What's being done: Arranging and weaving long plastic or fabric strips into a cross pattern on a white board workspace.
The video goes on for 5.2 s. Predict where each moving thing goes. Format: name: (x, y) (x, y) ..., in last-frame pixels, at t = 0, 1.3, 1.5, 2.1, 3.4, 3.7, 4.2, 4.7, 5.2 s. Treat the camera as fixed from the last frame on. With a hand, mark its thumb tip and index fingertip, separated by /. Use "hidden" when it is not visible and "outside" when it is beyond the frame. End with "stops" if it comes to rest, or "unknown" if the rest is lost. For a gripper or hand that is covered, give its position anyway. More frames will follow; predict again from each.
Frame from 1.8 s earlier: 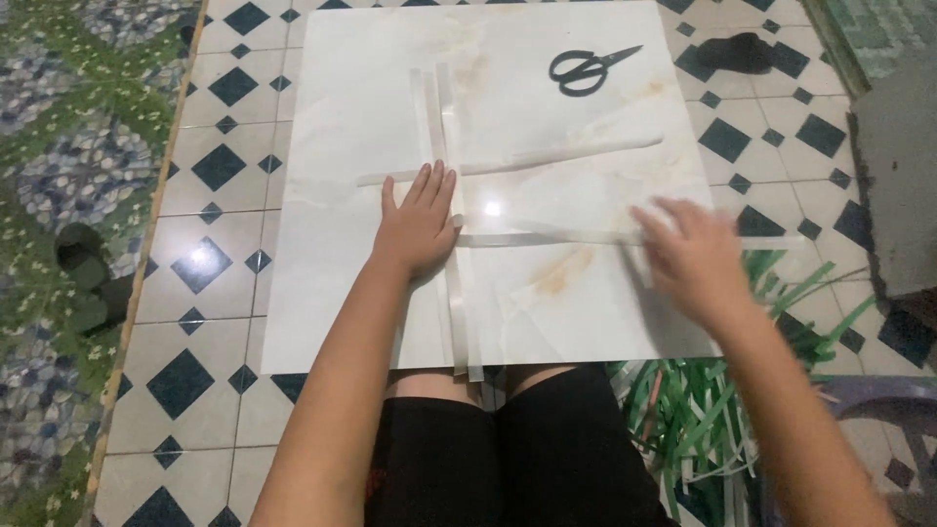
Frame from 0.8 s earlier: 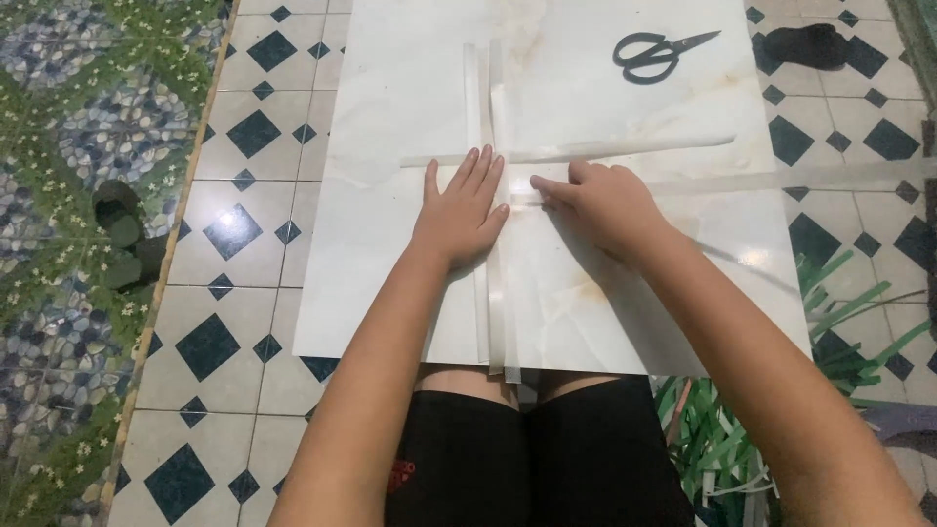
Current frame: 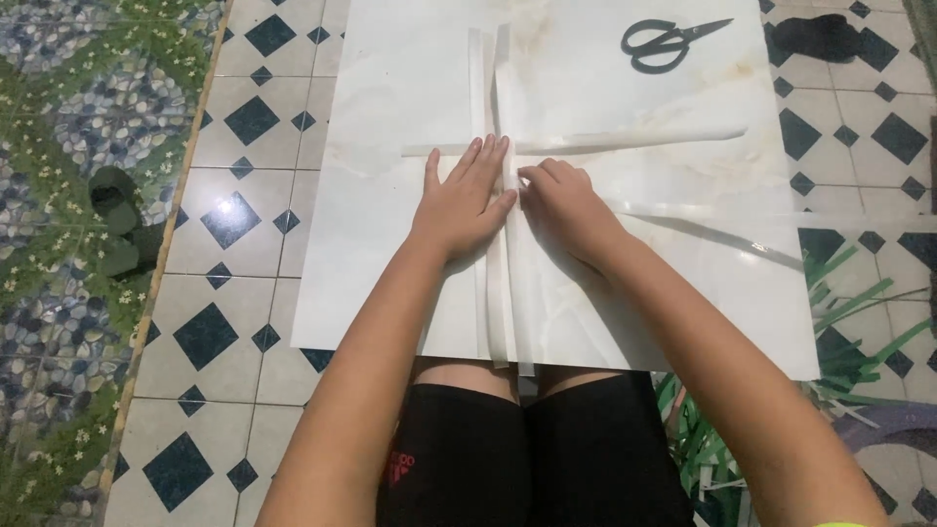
translucent white plastic strip: (710, 214) (684, 190) (684, 183) (668, 182) (670, 188) (670, 187) (660, 170) (647, 191) (627, 203)
translucent white plastic strip: (514, 198) (494, 193) (495, 194) (499, 199) (544, 201) (537, 200) (530, 204) (516, 199) (514, 206)
translucent white plastic strip: (480, 196) (472, 196) (471, 197) (475, 195) (451, 206) (451, 203) (454, 201) (472, 199) (472, 204)
left hand: (518, 190)/(509, 143) (471, 211)/(468, 214) (469, 212)/(467, 216) (479, 202)/(464, 181) (466, 185)/(455, 137) (460, 204)/(453, 165) (463, 213)/(454, 167) (475, 215)/(476, 167) (513, 207)/(517, 163)
right hand: (530, 197)/(521, 175) (514, 196)/(505, 194) (512, 197)/(507, 202) (525, 195)/(519, 174) (570, 201)/(557, 188) (569, 202)/(551, 192) (560, 200)/(547, 192) (536, 204)/(532, 182) (607, 206)/(590, 194)

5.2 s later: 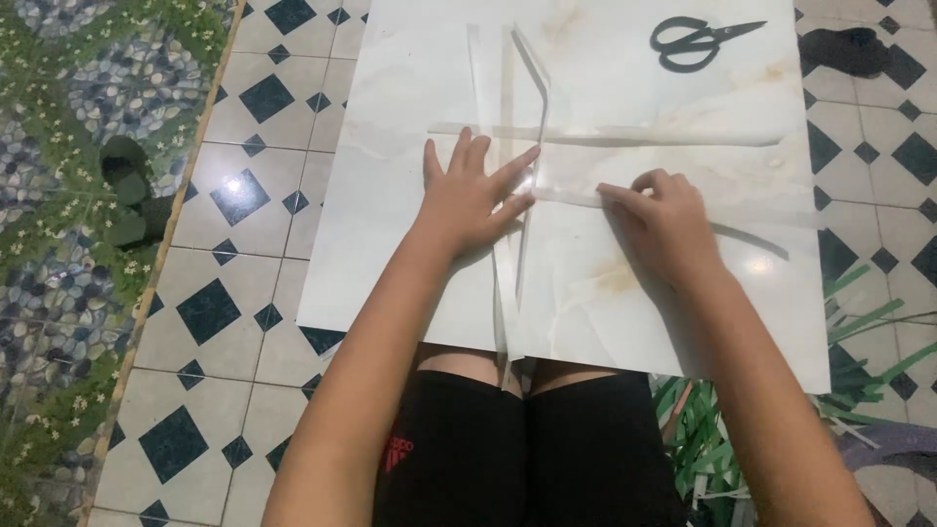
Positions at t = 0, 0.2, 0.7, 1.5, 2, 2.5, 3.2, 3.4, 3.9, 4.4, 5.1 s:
translucent white plastic strip: (644, 202) (618, 191) (600, 185) (599, 190) (590, 183) (576, 170) (573, 170) (578, 172) (587, 164) stops
translucent white plastic strip: (530, 198) (531, 198) (535, 198) (538, 197) (547, 198) (530, 200) (532, 200) (529, 195) (528, 195) (536, 178) (593, 114)
left hand: (529, 198)/(536, 154) (539, 206)/(541, 159) (536, 209)/(542, 171) (477, 172)/(493, 136) (469, 181)/(481, 135) (464, 186)/(472, 141) (477, 181)/(493, 148) stops
right hand: (624, 203)/(607, 190) (604, 197)/(587, 183) (564, 199)/(551, 156) (524, 216)/(529, 180) (536, 213)/(511, 181) (484, 223)/(487, 177) (513, 209)/(522, 176) (509, 206)/(517, 173) (517, 142)/(525, 130) (506, 119)/(537, 107) outside/(592, 14)

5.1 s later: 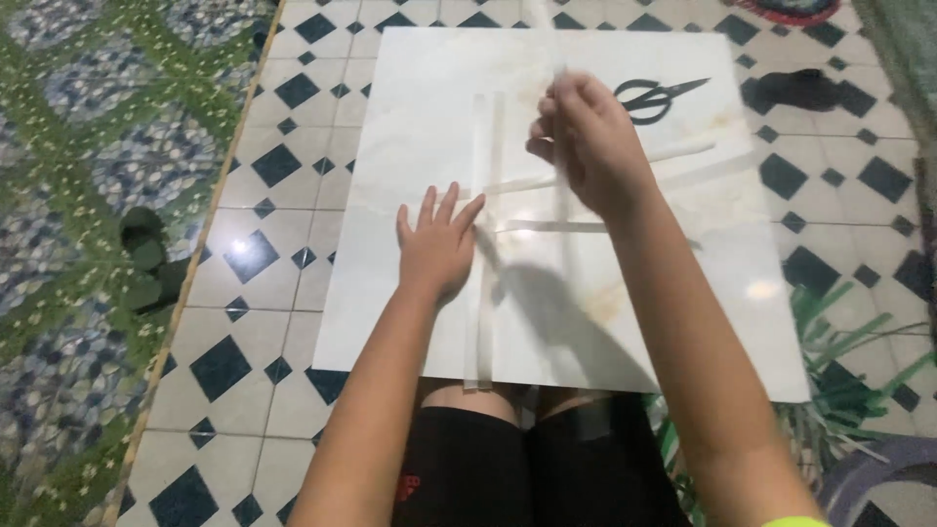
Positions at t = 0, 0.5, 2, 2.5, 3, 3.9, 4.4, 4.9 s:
translucent white plastic strip: (561, 177) (561, 177) (561, 177) (561, 177) (561, 177) (561, 177) (569, 181) (578, 200)
translucent white plastic strip: (562, 168) (646, 176) (649, 192) (575, 232) (540, 226) (520, 222) stops
left hand: (471, 224)/(482, 196) (469, 223)/(483, 195) (466, 225)/(481, 196) (470, 224)/(480, 198) (472, 221)/(484, 195) (454, 224)/(458, 188) (483, 217)/(480, 181) (480, 211)/(482, 179)
right hand: (562, 76)/(553, 93) (653, 170)/(656, 134) (653, 180)/(643, 112) (569, 270)/(555, 233) (531, 263)/(548, 239) (564, 218)/(552, 192) (551, 209)/(547, 180) (540, 211)/(544, 207)

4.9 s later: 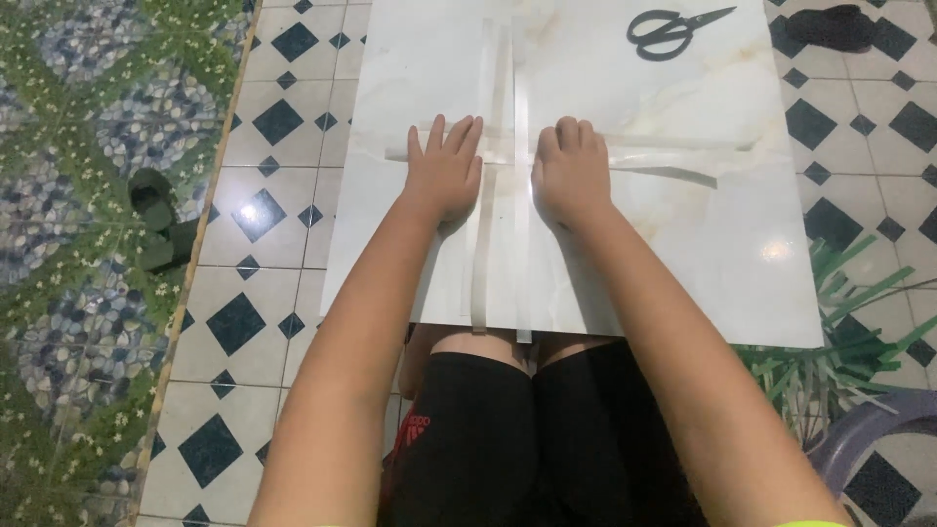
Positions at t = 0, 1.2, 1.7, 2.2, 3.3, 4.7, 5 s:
translucent white plastic strip: (580, 141) (555, 134) (555, 137) (555, 141) (550, 140) (548, 127) (552, 129)
left hand: (479, 158)/(481, 124) (487, 154)/(475, 120) (484, 154)/(476, 119) (483, 155)/(487, 116) (476, 148)/(487, 144) (491, 140)/(477, 122) (515, 162)/(476, 122)
right hand: (542, 157)/(547, 153) (530, 155)/(530, 142) (523, 154)/(520, 135) (510, 164)/(511, 143) (514, 166)/(501, 140) (521, 152)/(529, 114) (543, 140)/(536, 150)

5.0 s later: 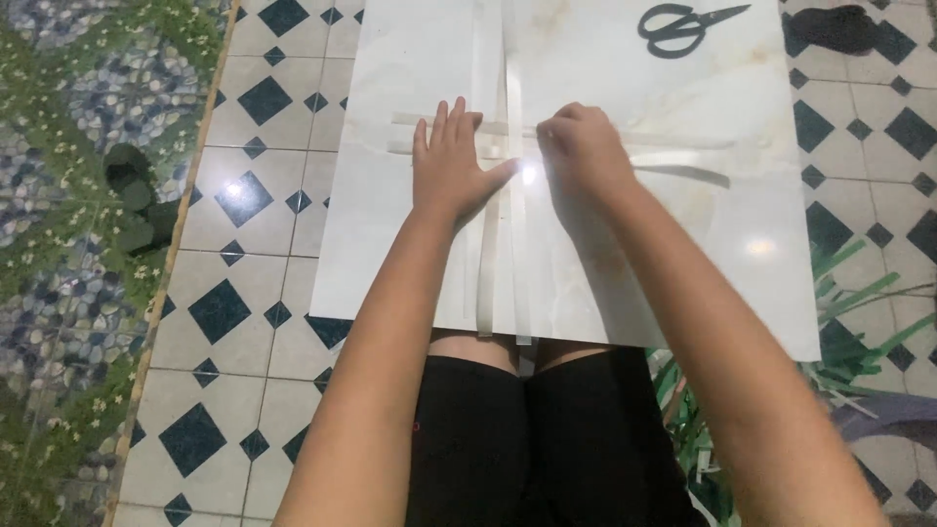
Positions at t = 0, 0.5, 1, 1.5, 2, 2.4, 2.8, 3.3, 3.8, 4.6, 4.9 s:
translucent white plastic strip: (564, 130) (686, 108) (786, 80) (691, 82) (630, 116) (588, 126) stops
left hand: (520, 161)/(479, 115) (522, 159)/(481, 115) (520, 159)/(480, 113) (520, 161)/(474, 104) (521, 159)/(473, 99) (523, 158)/(482, 100) (521, 158)/(468, 96) (521, 159)/(473, 98) (519, 158)/(476, 100) (522, 157)/(476, 99) (521, 157)/(491, 100)
right hand: (550, 138)/(542, 148) (666, 121)/(665, 119) (792, 82)/(771, 60) (622, 97)/(597, 94) (578, 124)/(550, 118) (554, 133)/(531, 127) (556, 131)/(535, 125) (545, 128)/(540, 135) (549, 122)/(545, 119) stops

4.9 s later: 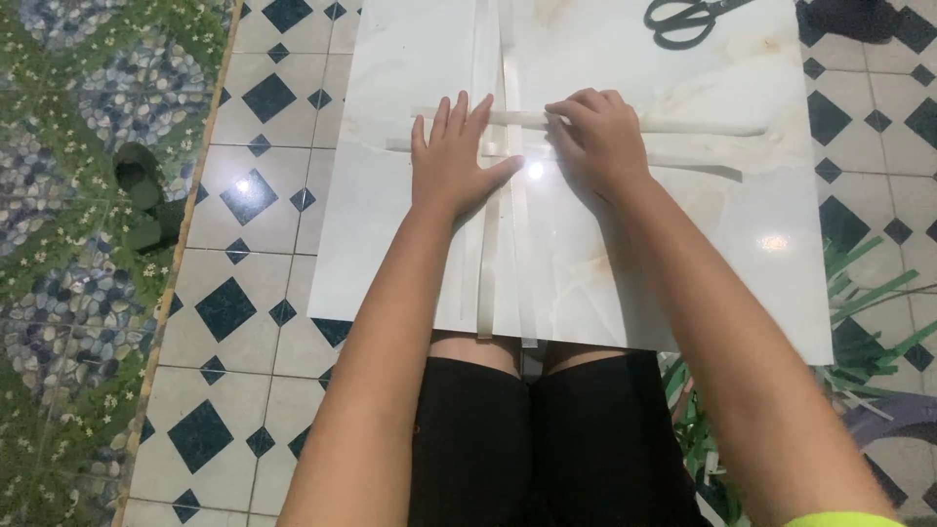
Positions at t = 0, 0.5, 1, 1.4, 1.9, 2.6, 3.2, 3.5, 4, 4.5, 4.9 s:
translucent white plastic strip: (520, 164) (518, 165) (520, 139) (596, 120) (711, 142) (721, 165) (667, 159) (660, 165) (632, 310) (590, 301) (594, 309)
left hand: (523, 158)/(492, 99) (522, 158)/(499, 115) stops
right hand: (553, 119)/(548, 116) (519, 100)/(527, 101) (527, 95)/(532, 89) (622, 91)/(627, 94) (787, 101)/(787, 101) (815, 147)/(826, 149) (730, 99)/(742, 89) (699, 90)/(692, 92) (581, 198)/(575, 173) (555, 195)/(550, 171) (560, 207)/(560, 179)

